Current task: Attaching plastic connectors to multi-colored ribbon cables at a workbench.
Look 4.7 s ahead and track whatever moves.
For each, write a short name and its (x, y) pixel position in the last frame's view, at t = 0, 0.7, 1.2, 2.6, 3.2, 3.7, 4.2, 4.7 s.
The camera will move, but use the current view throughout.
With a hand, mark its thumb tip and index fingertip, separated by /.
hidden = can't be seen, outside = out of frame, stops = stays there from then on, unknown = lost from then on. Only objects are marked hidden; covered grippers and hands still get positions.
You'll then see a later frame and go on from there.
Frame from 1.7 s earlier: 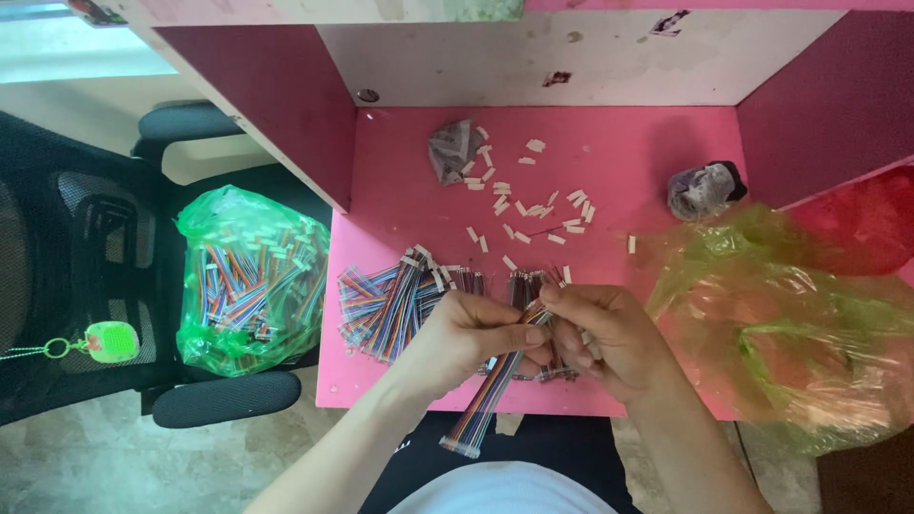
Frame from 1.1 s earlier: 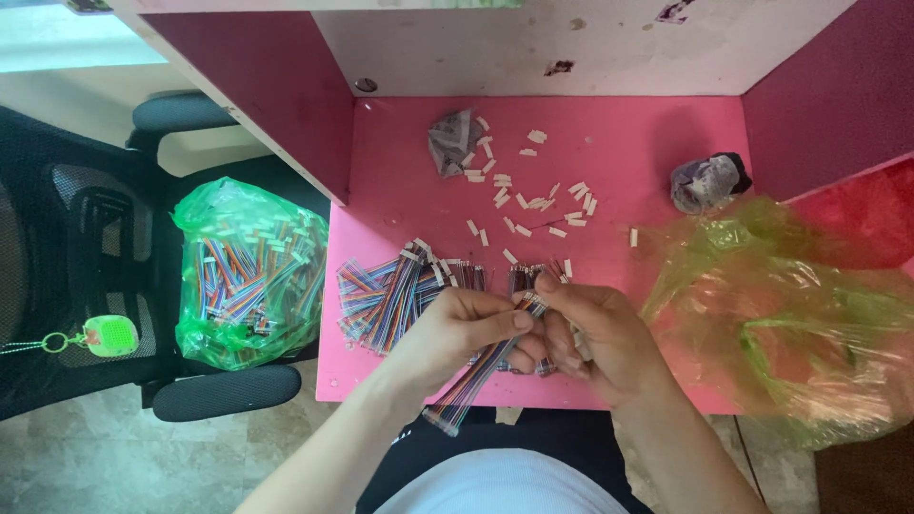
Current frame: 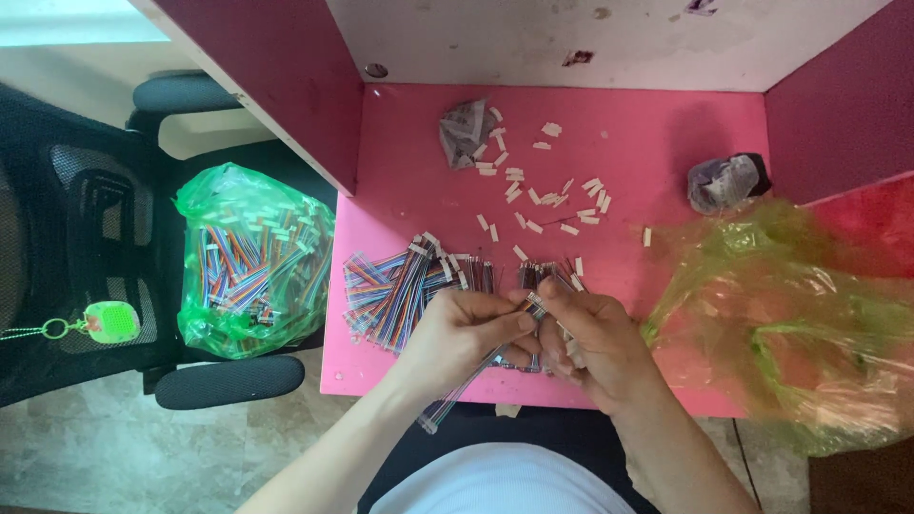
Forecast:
multi-colored ribbon cable: (478, 366) (478, 369) (484, 353) (468, 340) (461, 338) (457, 341) stops
handful of white connectors: (573, 347) (567, 337) (567, 341) (611, 347) (605, 343) (609, 351) (596, 317) (584, 328)
white plastic connector: hidden hidden hidden (557, 314) (552, 311) (549, 314) (540, 313) (532, 319)
left hand: (525, 319)/(535, 332) (518, 334)/(532, 342) (520, 308)/(537, 317) (532, 333)/(528, 345) (528, 326)/(527, 339) (530, 330)/(524, 342) (527, 331)/(520, 342) (521, 331)/(515, 351)
right hand: (555, 285)/(561, 339) (548, 297)/(533, 292) (552, 307)/(544, 310) (578, 312)/(553, 302) (574, 310)/(550, 300) (570, 313)/(553, 305) (552, 322)/(542, 311) (543, 331)/(538, 320)

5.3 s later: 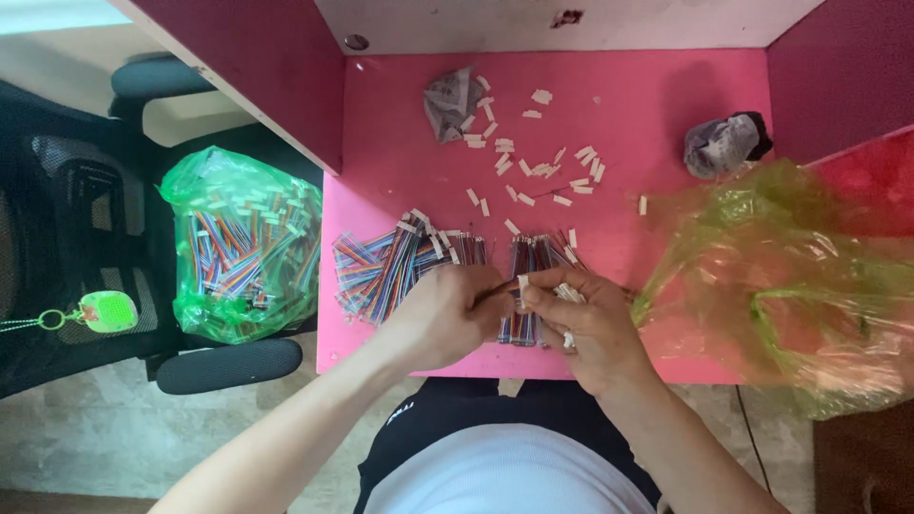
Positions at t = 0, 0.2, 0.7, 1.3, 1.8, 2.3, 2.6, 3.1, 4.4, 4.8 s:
multi-colored ribbon cable: (483, 296) (486, 294) (430, 295) (426, 290) hidden hidden hidden hidden hidden hidden
multi-colored ribbon cable: hidden hidden hidden hidden (484, 282) (492, 258) (473, 244) (471, 272) (497, 340) (494, 341)
handful of white connectors: (568, 300) (563, 300) (570, 332) (575, 305) (559, 329) (543, 352) hidden hidden (589, 302) (584, 301)
white plastic connector: (523, 288) (518, 286) (521, 286) (463, 281) (463, 281) hidden hidden hidden hidden hidden
left hand: (508, 304)/(494, 313) (506, 299)/(498, 304) (495, 325)/(503, 300) (430, 251)/(428, 243) (478, 296)/(458, 300) (485, 287)/(500, 290) (503, 295)/(515, 294) (445, 220)/(463, 218) (537, 292)/(539, 301) (533, 292)/(538, 300)
right hand: (533, 291)/(532, 285) (528, 291)/(526, 286) (536, 290)/(528, 285) (565, 264)/(546, 281) (528, 300)/(519, 313) (510, 317)/(519, 335) (510, 316)/(506, 321) (515, 335)/(510, 347) (555, 250)/(578, 288) (561, 245)/(577, 297)

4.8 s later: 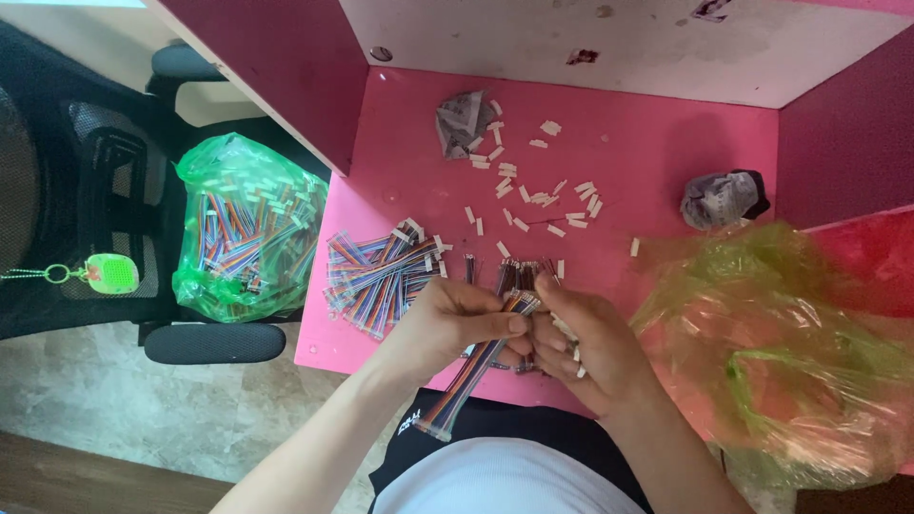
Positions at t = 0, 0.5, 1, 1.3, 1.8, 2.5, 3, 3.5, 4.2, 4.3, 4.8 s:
multi-colored ribbon cable: (476, 366) (467, 366) (466, 352) (463, 349) (461, 353) (449, 351) (443, 345) (442, 343) (447, 347) (457, 343) (472, 342)
handful of white connectors: (570, 337) (573, 351) (562, 329) (566, 329) (573, 346) (593, 356) (589, 354) (585, 316) (575, 327) stops
white plastic connector: hidden hidden hidden (546, 310) (526, 313) (535, 325) (533, 320) stops
left hand: (519, 322)/(524, 330) (513, 319)/(523, 327) (507, 306)/(518, 313) (507, 315)/(518, 324) (509, 325)/(520, 334) (509, 339)/(509, 350) (509, 331)/(509, 342) (515, 335)/(509, 347) (509, 329)/(508, 347) stops
right hand: (554, 279)/(563, 333) (544, 288)/(526, 309) (555, 273)/(514, 287) (557, 298)/(537, 294) (549, 314)/(533, 307) (550, 320)/(533, 312) (551, 318)/(534, 308) (546, 317)/(535, 309) (538, 332)/(529, 319) stops

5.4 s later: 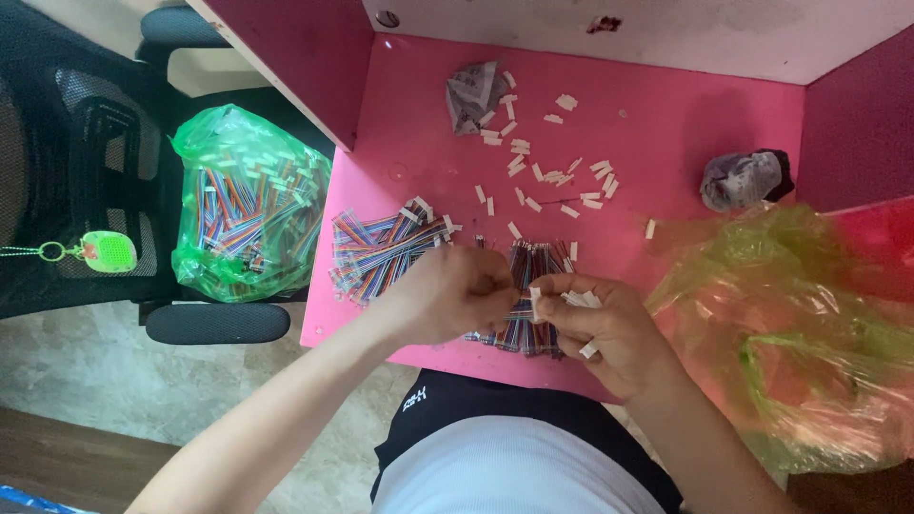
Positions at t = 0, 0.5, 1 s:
multi-colored ribbon cable: (486, 323) (489, 318) (492, 295)

